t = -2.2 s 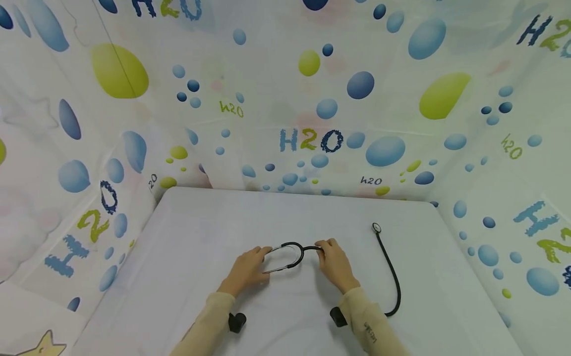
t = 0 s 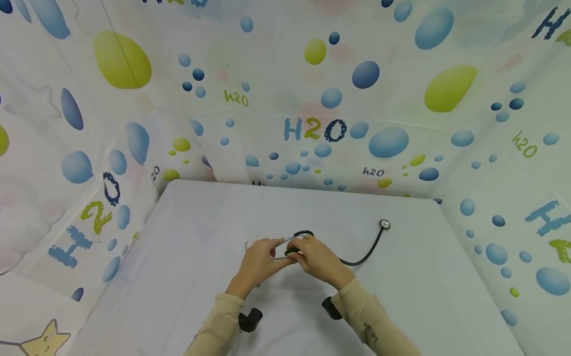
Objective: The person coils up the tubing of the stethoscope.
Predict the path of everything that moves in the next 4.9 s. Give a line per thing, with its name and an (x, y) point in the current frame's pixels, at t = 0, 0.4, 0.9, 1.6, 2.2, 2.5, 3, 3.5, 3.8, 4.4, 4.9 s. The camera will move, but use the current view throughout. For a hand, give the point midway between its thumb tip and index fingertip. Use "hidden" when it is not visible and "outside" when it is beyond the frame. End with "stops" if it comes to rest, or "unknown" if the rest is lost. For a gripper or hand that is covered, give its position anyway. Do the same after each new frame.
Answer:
left hand: (283, 251) (280, 251) (277, 244) (276, 245) (272, 243) (270, 244) (271, 245) (276, 246) (275, 248) (277, 251) (272, 249)
right hand: (281, 253) (283, 254) (292, 265) (284, 266) (291, 262) (295, 257) (295, 257) (291, 263) (288, 264) stops

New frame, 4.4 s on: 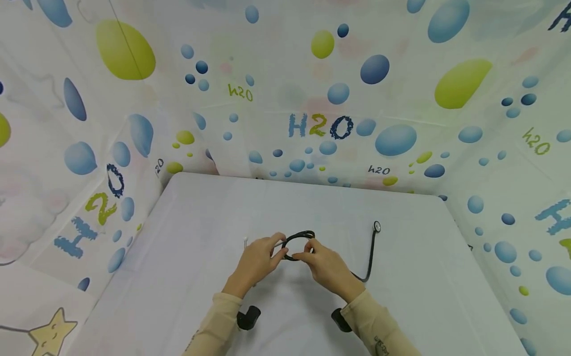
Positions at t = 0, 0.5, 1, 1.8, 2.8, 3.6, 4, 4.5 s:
black stethoscope: (301, 242) (299, 241) (293, 240) (302, 244) (305, 260) (309, 259) stops
left hand: (280, 247) (275, 245) (266, 240) (277, 255) (288, 260) (286, 260) (291, 258) (291, 263)
right hand: (292, 258) (289, 260) (294, 261) (282, 265) (286, 259) (299, 245) stops

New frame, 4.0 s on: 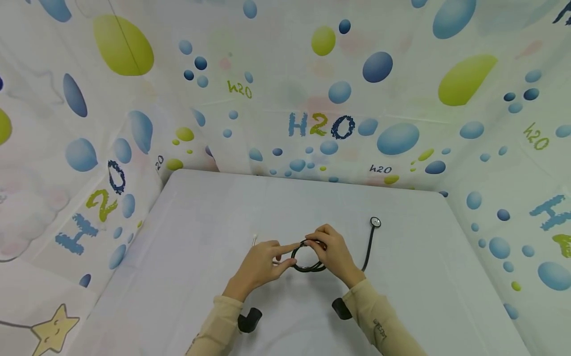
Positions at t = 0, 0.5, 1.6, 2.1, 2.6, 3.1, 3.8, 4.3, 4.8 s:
black stethoscope: (309, 256) (310, 254) (304, 241) (300, 238) (296, 240) (296, 243) (306, 256) (310, 262) (308, 257)
left hand: (291, 254) (290, 259) (283, 247) (280, 244) (279, 242) (280, 246) (287, 257) (291, 260) (288, 256)
right hand: (299, 241) (301, 238) (309, 248) (294, 251) (287, 264) (289, 260) (288, 244) (296, 243) (297, 246)

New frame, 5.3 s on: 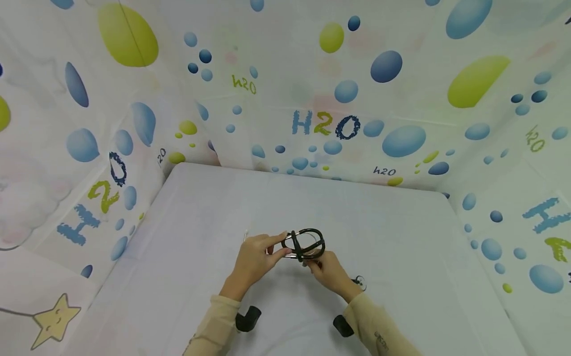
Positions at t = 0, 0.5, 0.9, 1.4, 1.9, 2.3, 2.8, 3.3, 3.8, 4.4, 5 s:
black stethoscope: (302, 244) (296, 242) (297, 245) (296, 254) (311, 265) (311, 258) (296, 238) (290, 237) (292, 242) (293, 242) (292, 236)
left hand: (282, 243) (274, 239) (276, 241) (282, 250) (293, 261) (291, 255) (276, 238) stops
right hand: (295, 261) (298, 267) (302, 264) (290, 260) (300, 249) (302, 240) (298, 256) (291, 258) (289, 265) (297, 247) (305, 237)

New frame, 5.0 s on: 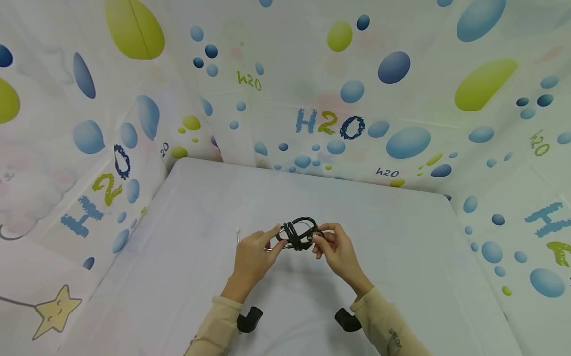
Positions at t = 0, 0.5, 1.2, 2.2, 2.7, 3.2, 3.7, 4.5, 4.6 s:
right hand: (308, 235) (308, 234) (309, 233) (310, 234) (311, 238) (311, 239) (305, 243) (305, 255) (305, 252)

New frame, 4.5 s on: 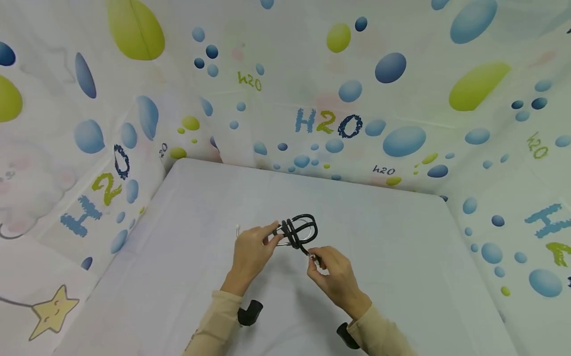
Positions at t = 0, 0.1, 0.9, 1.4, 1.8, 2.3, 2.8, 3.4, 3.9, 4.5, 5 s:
black stethoscope: (294, 232) (295, 235) (299, 241) stops
left hand: (273, 230) (275, 232) (280, 239) (278, 244) (278, 248) (277, 249) (278, 247) (276, 249) (278, 250) (281, 248) (276, 249)
right hand: (305, 255) (304, 251) (310, 238) (310, 242) (309, 240) (309, 239) (311, 240) (308, 241) (305, 237) (313, 239) (311, 238)

